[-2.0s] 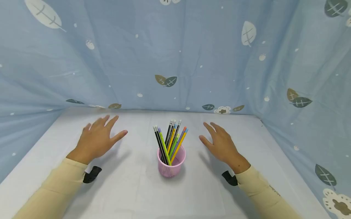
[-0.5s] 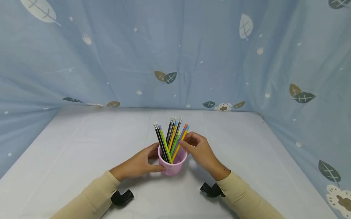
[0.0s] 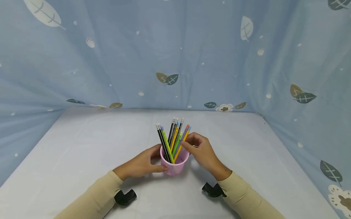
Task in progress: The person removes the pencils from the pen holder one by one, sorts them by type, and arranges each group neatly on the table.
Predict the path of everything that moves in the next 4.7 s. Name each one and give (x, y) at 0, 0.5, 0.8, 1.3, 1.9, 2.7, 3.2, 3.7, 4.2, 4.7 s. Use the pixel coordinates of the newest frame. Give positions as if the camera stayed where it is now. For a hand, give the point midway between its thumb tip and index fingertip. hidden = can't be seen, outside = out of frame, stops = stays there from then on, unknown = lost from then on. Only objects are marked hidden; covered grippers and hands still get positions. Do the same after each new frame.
yellow pencil with blue eraser: (182, 145) (182, 144) (183, 144) (185, 141) (198, 133) (202, 132) (199, 137) (198, 139) (196, 140) (195, 142)
right hand: (181, 144) (181, 144) (182, 142) (186, 139) (202, 122) (204, 120) (198, 124) (195, 127) (194, 130) (192, 133)

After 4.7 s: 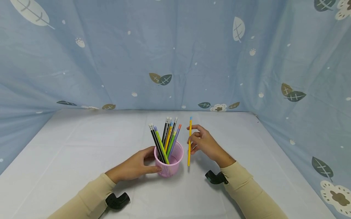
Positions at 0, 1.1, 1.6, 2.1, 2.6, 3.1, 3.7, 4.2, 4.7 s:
yellow pencil with blue eraser: (190, 142) (189, 147) (188, 149) (190, 151) (190, 154) stops
right hand: (187, 133) (185, 138) (185, 139) (185, 142) (185, 146) (185, 147) (181, 141) (175, 139) (171, 144)

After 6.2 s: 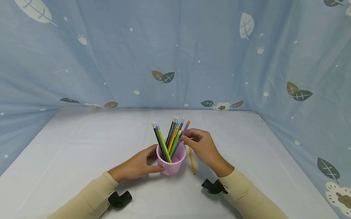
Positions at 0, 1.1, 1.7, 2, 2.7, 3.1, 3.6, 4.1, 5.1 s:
purple pencil with orange eraser: (181, 138) (192, 130) (198, 126) (200, 126) (202, 126) (200, 130) (196, 136) (195, 144) (194, 153)
right hand: (180, 138) (192, 127) (199, 119) (202, 117) (202, 117) (199, 119) (194, 124) (192, 131) (189, 141)

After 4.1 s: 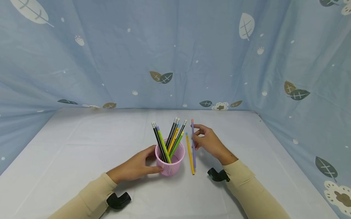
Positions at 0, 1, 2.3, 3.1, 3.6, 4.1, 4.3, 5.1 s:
purple pencil with orange eraser: (194, 144) (192, 153) stops
green pencil with yellow eraser: (177, 145) (177, 145) (177, 146) (179, 143) (183, 138) (189, 134) (193, 132) (204, 126)
right hand: (190, 131) (187, 141) (177, 144) (181, 141) (186, 134) (192, 125) (196, 121) (208, 112)

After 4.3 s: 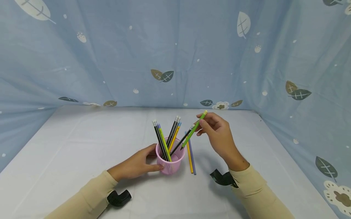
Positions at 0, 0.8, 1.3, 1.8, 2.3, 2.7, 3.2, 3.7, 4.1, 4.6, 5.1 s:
green pencil with yellow eraser: (194, 130) (205, 124) (205, 128) (201, 133) (196, 140) (194, 144) (194, 149) (194, 150) stops
right hand: (197, 120) (210, 111) (208, 112) (199, 121) (193, 128) (192, 133) (190, 137) (189, 139) (189, 140) (188, 138) (183, 134)

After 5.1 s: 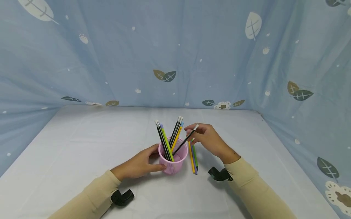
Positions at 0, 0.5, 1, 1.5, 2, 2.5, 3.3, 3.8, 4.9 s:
yellow pencil with blue eraser: (176, 139) (176, 139) (177, 139) (179, 135) (184, 129) (193, 121) (210, 117) (206, 124) (199, 146)
black pencil with white eraser: (185, 141) (185, 141) (185, 141) (187, 143) (188, 148) stops
right hand: (186, 134) (178, 135) (177, 137) (180, 130) (187, 122) (199, 111) (215, 105) (206, 114) (196, 134)

